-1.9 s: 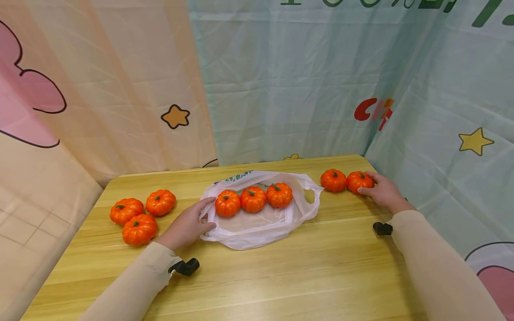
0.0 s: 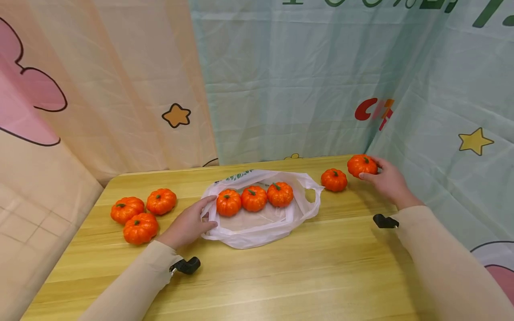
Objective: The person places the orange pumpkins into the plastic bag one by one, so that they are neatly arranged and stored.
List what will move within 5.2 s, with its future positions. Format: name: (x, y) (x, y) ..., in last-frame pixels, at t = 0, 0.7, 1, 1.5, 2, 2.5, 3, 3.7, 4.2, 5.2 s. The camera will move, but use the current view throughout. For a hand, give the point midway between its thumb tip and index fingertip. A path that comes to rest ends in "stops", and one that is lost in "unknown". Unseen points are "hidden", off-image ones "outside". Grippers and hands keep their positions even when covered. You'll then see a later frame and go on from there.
small orange pumpkin: (362, 167) (309, 159) (284, 171) (257, 188) (245, 204) (238, 214) (237, 220) (236, 223) stops
right hand: (365, 164) (312, 158) (285, 171) (257, 188) (242, 203) (236, 212) (236, 219) (237, 221) (235, 223) (240, 213)

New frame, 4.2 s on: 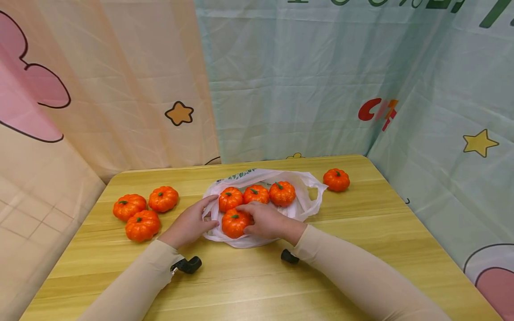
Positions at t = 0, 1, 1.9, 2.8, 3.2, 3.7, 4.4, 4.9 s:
right hand: (237, 222) (242, 212) (321, 160) (336, 178) stops

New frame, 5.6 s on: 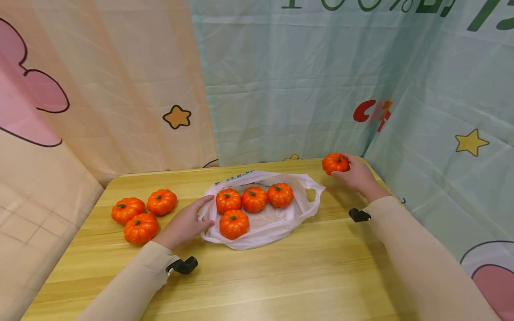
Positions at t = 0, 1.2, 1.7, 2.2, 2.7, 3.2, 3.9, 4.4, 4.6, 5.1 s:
small orange pumpkin: (336, 164) (261, 206) (261, 214) (260, 217) (260, 218) stops
right hand: (335, 163) (260, 206) (260, 215) stops

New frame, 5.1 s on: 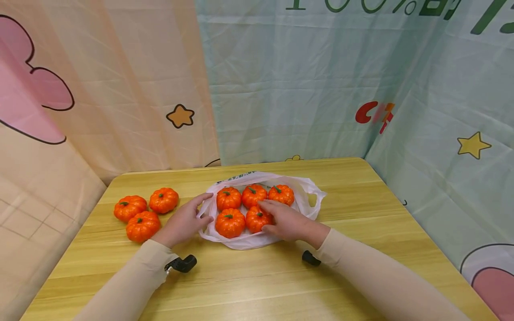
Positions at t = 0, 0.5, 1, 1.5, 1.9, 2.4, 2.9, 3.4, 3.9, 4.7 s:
small orange pumpkin: (143, 226) (143, 226) (143, 226) (143, 226) (145, 224) (145, 225) (144, 225) (144, 225) (144, 225) (149, 212)
left hand: (210, 206) (194, 201) (168, 205) (151, 216) (146, 220) (146, 223) (147, 224) (146, 224) (147, 224) (149, 212)
right hand: (258, 216) (269, 202) (292, 190) (305, 187) (304, 189) (304, 190) (305, 189) stops

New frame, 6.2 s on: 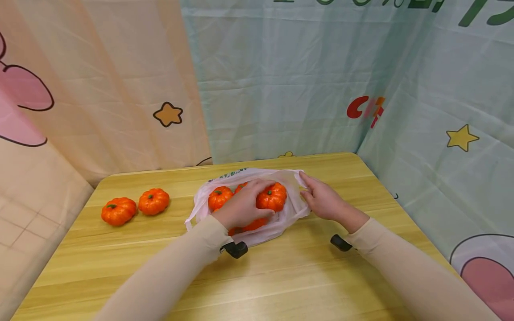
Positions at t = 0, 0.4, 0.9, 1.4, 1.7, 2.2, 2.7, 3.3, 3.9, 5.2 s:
small orange pumpkin: (271, 197) (276, 203) (280, 207) (281, 209) stops
left hand: (273, 198) (279, 202) (282, 207) (282, 209) (281, 212) (279, 214) (277, 215) (278, 215) (269, 207) (142, 195)

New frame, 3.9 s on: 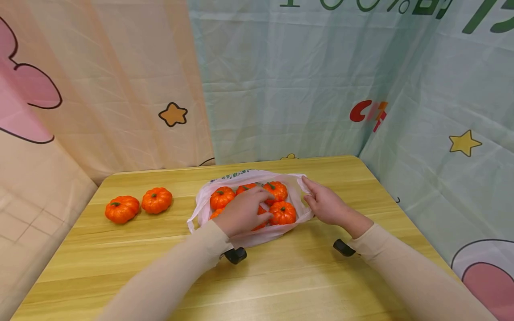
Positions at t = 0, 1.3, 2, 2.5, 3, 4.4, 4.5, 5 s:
small orange pumpkin: (122, 210) (122, 210) (126, 207) (125, 208) (125, 208) (156, 187) (165, 187) (208, 193)
left hand: (271, 208) (146, 194) (127, 202) (127, 206) (125, 205) (159, 189) (168, 189) (211, 197)

